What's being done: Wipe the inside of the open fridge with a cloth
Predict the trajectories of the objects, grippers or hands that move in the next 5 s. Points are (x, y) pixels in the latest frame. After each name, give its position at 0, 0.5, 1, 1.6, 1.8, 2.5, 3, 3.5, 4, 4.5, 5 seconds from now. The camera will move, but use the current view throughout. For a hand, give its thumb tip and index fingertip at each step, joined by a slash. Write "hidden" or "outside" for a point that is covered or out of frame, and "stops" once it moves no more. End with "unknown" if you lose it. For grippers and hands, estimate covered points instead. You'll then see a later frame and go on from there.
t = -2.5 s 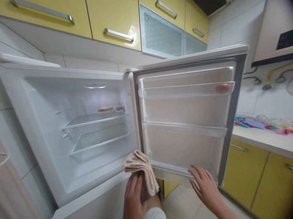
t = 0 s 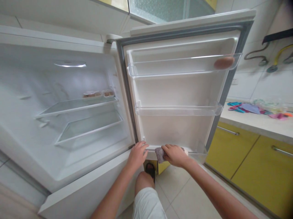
gray-purple patterned cloth with cream trim: (165, 154) (154, 155) (188, 149) (152, 148) (155, 154) (179, 155) (170, 142) (188, 130) (187, 127) (169, 143) (162, 129)
left hand: (147, 150)/(149, 146) (139, 153)/(144, 147) (143, 153)/(145, 152) (143, 153)/(145, 153) (142, 154)/(144, 154) (143, 152)/(144, 153) (143, 152)/(144, 153) (150, 152)/(152, 153) stops
right hand: (164, 157)/(164, 152) (155, 159)/(155, 152) (191, 148)/(186, 144) (149, 151)/(146, 148) (153, 154)/(147, 151) (180, 155)/(176, 155) (171, 144)/(165, 140) (187, 137)/(179, 130) (190, 130)/(182, 127) (168, 145)/(165, 148) (164, 133)/(156, 131)

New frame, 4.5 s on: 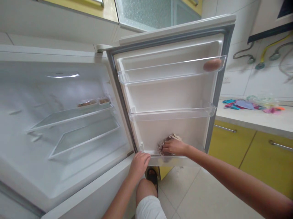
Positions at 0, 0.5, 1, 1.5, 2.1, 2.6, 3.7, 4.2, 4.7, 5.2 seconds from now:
gray-purple patterned cloth with cream trim: (168, 147) (159, 133) (143, 127) (163, 133) (187, 141) (160, 159) (177, 155) (158, 154) (132, 156) (138, 113)
left hand: (149, 158)/(152, 159) (148, 159)/(151, 160) (146, 160)/(149, 162) (146, 161)/(149, 162) (146, 160)/(150, 161) (145, 161)/(150, 160) (146, 162)/(148, 161) (150, 154)/(148, 142) (128, 138)/(127, 137) (142, 126)/(150, 116)
right hand: (167, 149)/(164, 152) (161, 137)/(153, 136) (140, 133)/(136, 128) unknown

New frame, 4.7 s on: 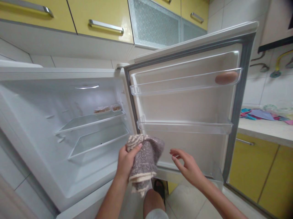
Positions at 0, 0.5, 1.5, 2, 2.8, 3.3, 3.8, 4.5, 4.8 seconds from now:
gray-purple patterned cloth with cream trim: (145, 160) (151, 120) (171, 124) (157, 125) (202, 123) (153, 121) (157, 117) (210, 117) (181, 116)
left hand: (142, 143)/(140, 142) (154, 132)/(161, 123) (174, 129)/(166, 122) (161, 127)/(154, 122) (206, 125)/(195, 119) (158, 118)/(157, 118) (158, 118)/(161, 116) (209, 118)/(209, 115) (180, 117)/(182, 116)
right hand: (173, 156)/(169, 152) (198, 128)/(197, 121) (200, 123)/(198, 120) (215, 122)/(215, 117) (227, 121)/(222, 115) (226, 120)/(222, 116) (224, 121)/(222, 116) (226, 122)/(227, 113) (225, 122)/(225, 113)

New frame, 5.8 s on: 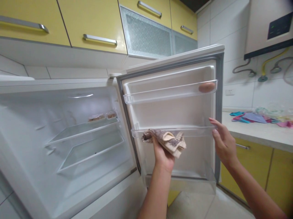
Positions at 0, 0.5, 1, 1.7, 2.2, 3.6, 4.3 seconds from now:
gray-purple patterned cloth with cream trim: (166, 141) (186, 141) (146, 142) (196, 159) (186, 169) hidden (153, 132)
left hand: (153, 133)/(163, 130) (172, 132)/(185, 131) (135, 136)/(144, 132) (177, 142)/(200, 144) (165, 154)/(188, 155) (143, 141)/(143, 130) (131, 134)/(131, 126)
right hand: (214, 130)/(210, 122) (219, 130)/(210, 123) (219, 132)/(210, 124) (223, 131)/(212, 122) (222, 171)/(199, 167) unknown

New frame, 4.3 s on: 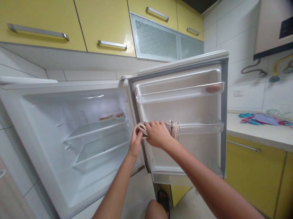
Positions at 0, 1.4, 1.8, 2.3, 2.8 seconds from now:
gray-purple patterned cloth with cream trim: (163, 130) (154, 124) (152, 112) (175, 113) (179, 112)
left hand: (142, 131)/(141, 125) (151, 139)/(153, 127) stops
right hand: (147, 137)/(147, 128) (150, 126)/(152, 126) (157, 113)/(149, 109) (172, 121)/(169, 120) (179, 119)/(176, 120)

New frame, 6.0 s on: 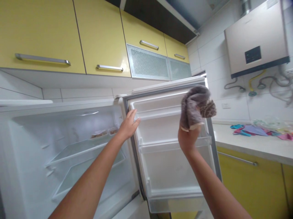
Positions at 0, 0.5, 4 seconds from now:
gray-purple patterned cloth with cream trim: (197, 108) (155, 112) (145, 107)
left hand: (139, 118)/(137, 110) (138, 120)/(138, 110) (135, 125)/(134, 111)
right hand: (181, 118)/(184, 108) (142, 116)/(143, 111) (142, 107)/(140, 103)

